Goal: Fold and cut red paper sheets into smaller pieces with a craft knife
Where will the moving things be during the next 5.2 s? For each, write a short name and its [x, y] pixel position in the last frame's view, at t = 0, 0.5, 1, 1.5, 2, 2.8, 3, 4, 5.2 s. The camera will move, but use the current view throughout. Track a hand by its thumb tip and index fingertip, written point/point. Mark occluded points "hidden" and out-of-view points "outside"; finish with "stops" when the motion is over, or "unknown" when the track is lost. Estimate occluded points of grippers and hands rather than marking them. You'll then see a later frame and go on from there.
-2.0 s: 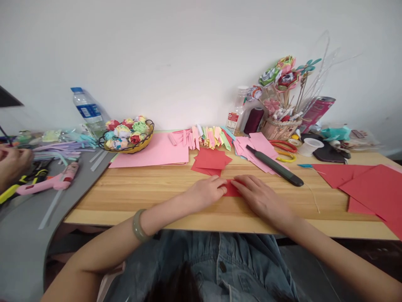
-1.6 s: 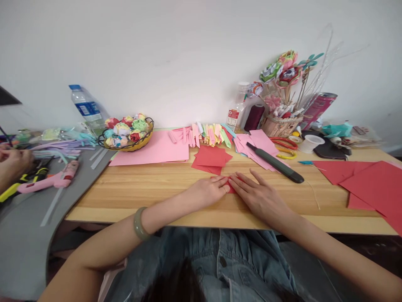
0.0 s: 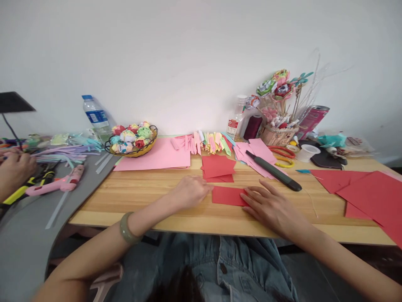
red paper square: [230, 196] [251, 177] stops
red paper square: [218, 166] [216, 170] [216, 176] [215, 175] [215, 180] [213, 170] [214, 170] [219, 153] [220, 154]
right hand: [245, 207]/[241, 197] [261, 189]/[266, 184] [227, 182]/[222, 173] [222, 182]/[224, 178] [227, 174]/[224, 176] [219, 166]/[219, 160] [219, 165]/[221, 163] [229, 148]/[227, 149] [232, 147]/[232, 151]

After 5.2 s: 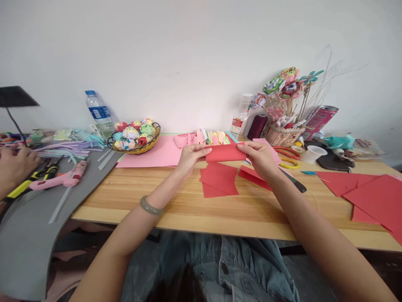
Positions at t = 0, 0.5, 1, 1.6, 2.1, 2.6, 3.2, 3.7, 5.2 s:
red paper square: [225, 153] [225, 152] [225, 152] [225, 151] [225, 151] [224, 154] [220, 187] [219, 188] [215, 187]
left hand: [213, 150]/[213, 148] [213, 149]/[212, 148] [213, 148]/[212, 148] [213, 148]/[211, 145] [213, 148]/[211, 147] [211, 153]/[211, 150] [208, 188]/[212, 190] [215, 188]/[215, 187] [202, 190]/[209, 188]
right hand: [238, 146]/[237, 150] [238, 146]/[237, 150] [238, 147]/[237, 150] [240, 148]/[238, 147] [240, 148]/[238, 147] [240, 152]/[238, 151] [236, 190]/[230, 191] [229, 188]/[221, 184] [227, 190]/[218, 180]

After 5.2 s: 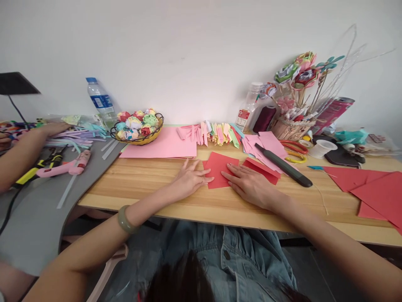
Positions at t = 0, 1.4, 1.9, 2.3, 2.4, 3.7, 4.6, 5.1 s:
red paper square: [220, 179] [265, 163] [265, 164] [279, 164] stops
red paper square: [222, 162] [224, 169] [219, 165] [217, 164] [216, 163] [219, 154] [224, 157] [225, 159]
left hand: [206, 182]/[213, 180] [210, 181]/[216, 171] [213, 174]/[216, 169] [214, 176]/[211, 174] [213, 175]/[211, 173] [213, 157]/[217, 148] [220, 154]/[222, 154] [220, 154]/[222, 157]
right hand: [231, 183]/[222, 173] [276, 163]/[273, 161] [264, 184]/[259, 184] [227, 177]/[226, 169] [225, 174]/[224, 171] [229, 157]/[229, 160] [231, 157]/[233, 152] [233, 156]/[234, 155]

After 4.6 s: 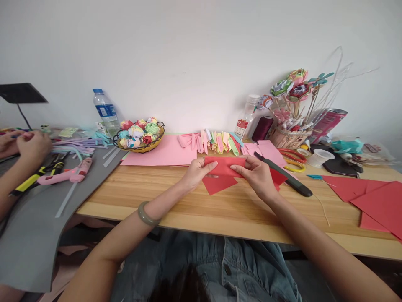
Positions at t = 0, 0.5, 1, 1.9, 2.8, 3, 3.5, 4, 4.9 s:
red paper square: [224, 166] [225, 168] [225, 168] [225, 170] [223, 171] [221, 178] [222, 187] stops
left hand: [220, 163]/[221, 163] [220, 163]/[222, 166] [219, 164]/[223, 167] [220, 166]/[223, 168] [213, 164]/[216, 162] [210, 173]/[215, 175] [211, 194]/[206, 196] [215, 192]/[222, 184] [212, 191]/[223, 189]
right hand: [231, 166]/[232, 161] [232, 165]/[233, 164] [234, 166]/[236, 168] [234, 167]/[239, 173] [233, 170]/[236, 174] [235, 177]/[232, 178] [240, 197]/[230, 192] [237, 189]/[230, 190] [235, 193]/[223, 184]

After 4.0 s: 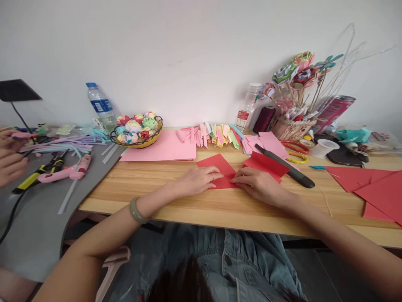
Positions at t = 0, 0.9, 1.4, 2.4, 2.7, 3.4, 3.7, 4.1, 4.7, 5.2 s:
red paper square: [223, 181] [221, 181] [218, 182] [215, 182] [233, 168] [275, 159] stops
red paper square: [215, 164] [215, 164] [215, 164] [215, 164] [215, 164] [218, 172] [217, 178] [217, 179] [216, 174] [217, 185]
left hand: [216, 185]/[222, 177] [212, 184]/[224, 183] [200, 188]/[209, 183] [199, 191]/[210, 187] [199, 190]/[208, 179] [221, 189]/[218, 175] [216, 196]/[216, 187] [219, 197]/[218, 186] [214, 177]/[209, 166] [223, 187]/[213, 176]
right hand: [238, 182]/[231, 183] [236, 186]/[224, 178] [241, 182]/[233, 173] [222, 181]/[224, 173] [241, 163]/[241, 166] [223, 189]/[219, 173] [232, 191]/[223, 185] [231, 192]/[222, 188] [222, 174]/[223, 166] [219, 174]/[223, 168]

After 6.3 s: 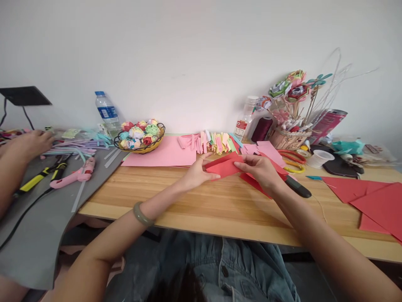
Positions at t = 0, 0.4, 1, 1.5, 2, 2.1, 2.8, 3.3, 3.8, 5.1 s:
red paper square: [224, 165] [234, 157] [230, 157] [230, 160] [226, 162] [227, 163] [227, 168] stops
left hand: [220, 177]/[212, 154] [222, 165]/[213, 147] [221, 162]/[219, 161] [224, 164]/[219, 162] [221, 162]/[214, 151] [220, 161]/[215, 151] [221, 163]/[216, 164] stops
right hand: [234, 163]/[231, 162] [243, 157]/[245, 160] [238, 168]/[243, 143] [235, 166]/[233, 164] [236, 164]/[238, 167] [236, 164]/[241, 170] [239, 165]/[239, 163] [239, 169]/[240, 169] [240, 167]/[241, 170] [241, 166]/[240, 165]

